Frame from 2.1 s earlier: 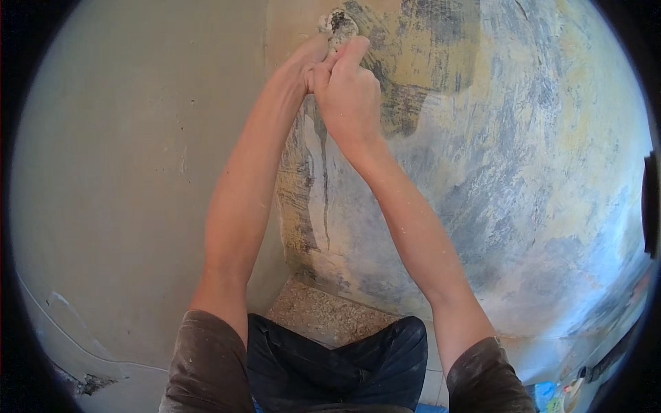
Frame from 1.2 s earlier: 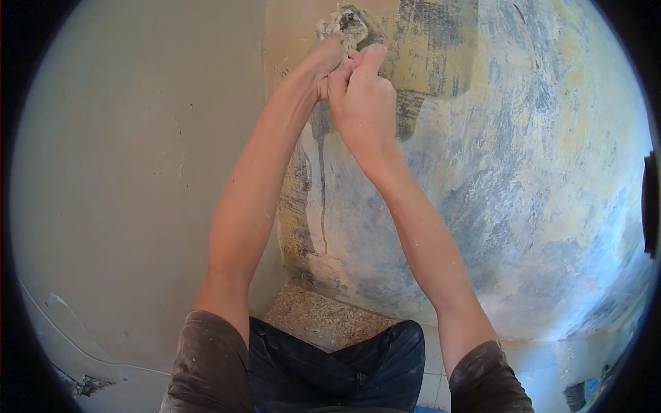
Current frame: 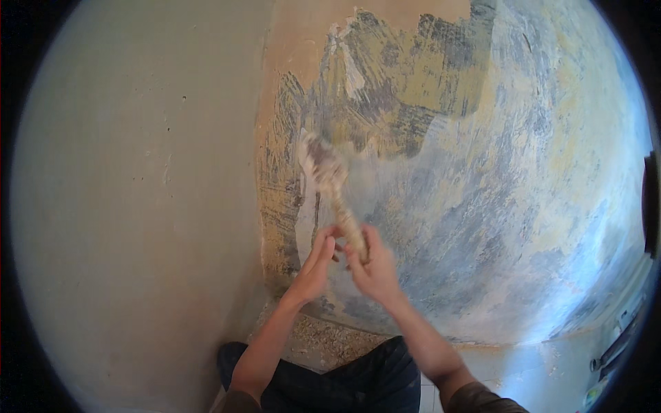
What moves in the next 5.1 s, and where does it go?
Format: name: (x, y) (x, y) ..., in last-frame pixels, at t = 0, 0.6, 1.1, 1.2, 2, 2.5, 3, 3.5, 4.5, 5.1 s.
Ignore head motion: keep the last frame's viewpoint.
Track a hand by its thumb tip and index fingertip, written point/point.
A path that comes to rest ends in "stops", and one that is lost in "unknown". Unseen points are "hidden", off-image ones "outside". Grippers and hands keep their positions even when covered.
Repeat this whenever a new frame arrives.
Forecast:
plaster-caked trowel with wooden handle: (334, 186) (382, 37) (374, 34) (391, 23) (377, 42) (367, 47) (360, 76) (364, 91) (368, 94) (360, 89)
left hand: (325, 236)/(340, 234) (299, 254)/(310, 249) (295, 254)/(304, 250) (295, 255)/(303, 250) (298, 256)/(307, 252) stops
right hand: (349, 244)/(361, 223) (395, 78)/(406, 66) (392, 70)/(402, 63) (408, 67)/(418, 60) (399, 87)/(409, 74) (387, 87)/(395, 72) (385, 122)/(394, 105) (388, 142)/(397, 120) (385, 137)/(397, 141) (375, 129)/(389, 134)

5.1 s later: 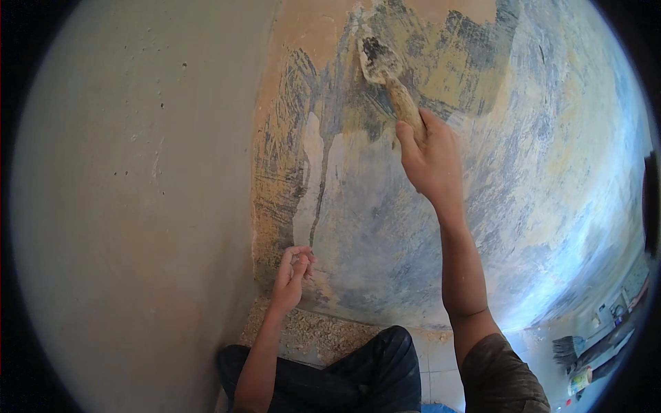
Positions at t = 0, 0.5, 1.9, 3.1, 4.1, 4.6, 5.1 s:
plaster-caked trowel with wooden handle: (387, 77) (384, 97) (372, 73) (375, 95) (317, 241) (279, 225) (276, 223)
left hand: (304, 256)/(310, 251) (298, 255)/(304, 250) (302, 256)/(308, 251) (304, 257)/(309, 252) (329, 274)/(337, 269) (285, 256)/(289, 254) (289, 256)/(285, 255)
right hand: (402, 122)/(412, 128) (400, 149)/(406, 142) (381, 119)/(392, 128) (383, 142)/(392, 146) (342, 308)/(343, 292) (332, 332)/(331, 326) (330, 334)/(328, 330)

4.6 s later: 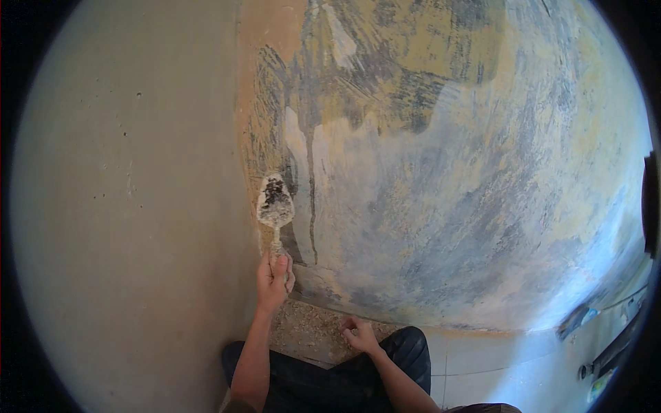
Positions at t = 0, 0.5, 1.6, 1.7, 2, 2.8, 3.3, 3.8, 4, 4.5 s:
plaster-caked trowel with wooden handle: (276, 224) (271, 223) (282, 202) (282, 199) (274, 129) (292, 92) (296, 84) (291, 74) (297, 83) (292, 71)
left hand: (282, 255)/(288, 253) (285, 256)/(283, 254) (270, 235)/(262, 225) (272, 228)/(263, 219) (275, 166)/(256, 156) (292, 111)/(275, 113) (293, 92)/(276, 103) (290, 83)/(274, 93) (289, 94)/(275, 103) (285, 79)/(270, 95)
right hand: (345, 329)/(344, 324) (343, 331)/(342, 327) (511, 112)/(530, 82) (511, 115)/(530, 86) unknown

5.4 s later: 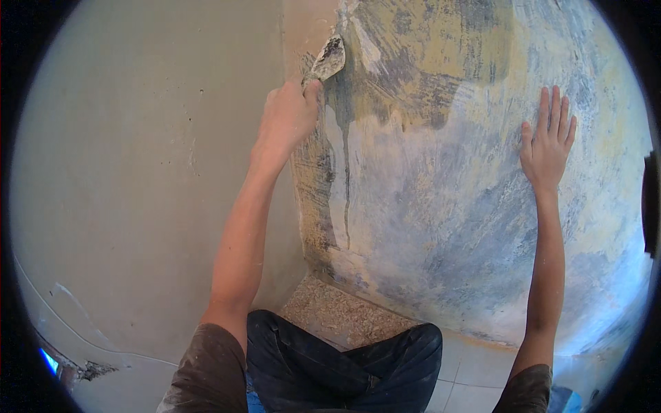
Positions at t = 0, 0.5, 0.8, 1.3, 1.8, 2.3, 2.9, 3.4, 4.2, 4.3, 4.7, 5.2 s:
plaster-caked trowel with wooden handle: (321, 76) (320, 66) (319, 61) (318, 68) (323, 58) (317, 49) (321, 73) (322, 58) (322, 50) (322, 50) stops
left hand: (314, 81)/(304, 92) (314, 70)/(302, 73) (312, 68)/(299, 74) (312, 75)/(300, 78) (317, 62)/(304, 64) (316, 53)/(302, 62) (314, 79)/(303, 82) (316, 61)/(304, 78) (322, 54)/(309, 58) (321, 52)/(310, 61) (316, 54)/(304, 66) (314, 53)/(302, 62)

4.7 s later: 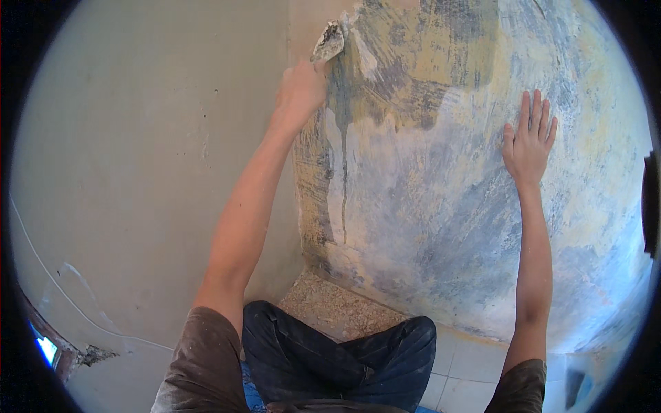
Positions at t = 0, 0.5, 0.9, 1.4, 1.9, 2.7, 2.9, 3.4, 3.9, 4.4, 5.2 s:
plaster-caked trowel with wooden handle: (321, 58) (320, 56) (316, 16) (319, 63) (323, 62) (325, 36) (325, 46) (322, 54) (321, 45) (319, 57) (321, 48)
left hand: (320, 61)/(307, 71) (318, 60)/(306, 67) (317, 22)/(306, 28) (310, 66)/(297, 64) (317, 67)/(304, 70) (323, 39)/(310, 49) (322, 48)/(306, 56) (316, 57)/(303, 58) (314, 49)/(301, 51) (310, 59)/(297, 65) (315, 50)/(303, 54)

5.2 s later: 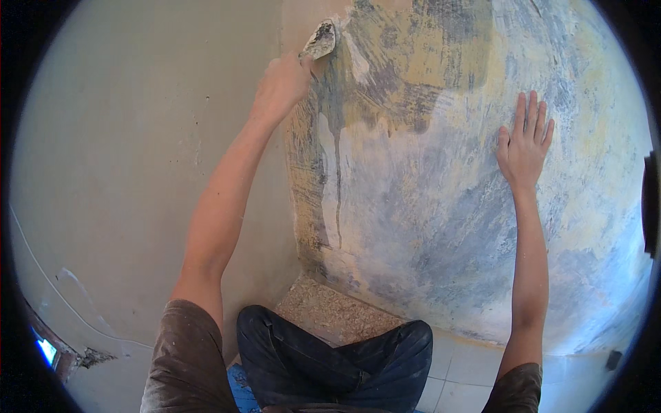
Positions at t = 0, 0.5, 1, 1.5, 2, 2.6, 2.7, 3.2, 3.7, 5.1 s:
plaster-caked trowel with wooden handle: (313, 54) (309, 47) (311, 63) (312, 49) (314, 50) (325, 164) (328, 195) (336, 212) (338, 197) (317, 116)
left hand: (307, 56)/(295, 60) (309, 48)/(296, 60) (307, 66)/(294, 74) (308, 54)/(295, 63) (308, 55)/(295, 59) (311, 186)/(308, 185) (315, 213)/(316, 214) (341, 237)/(340, 232) (344, 235)/(341, 219) (337, 242)/(340, 223)

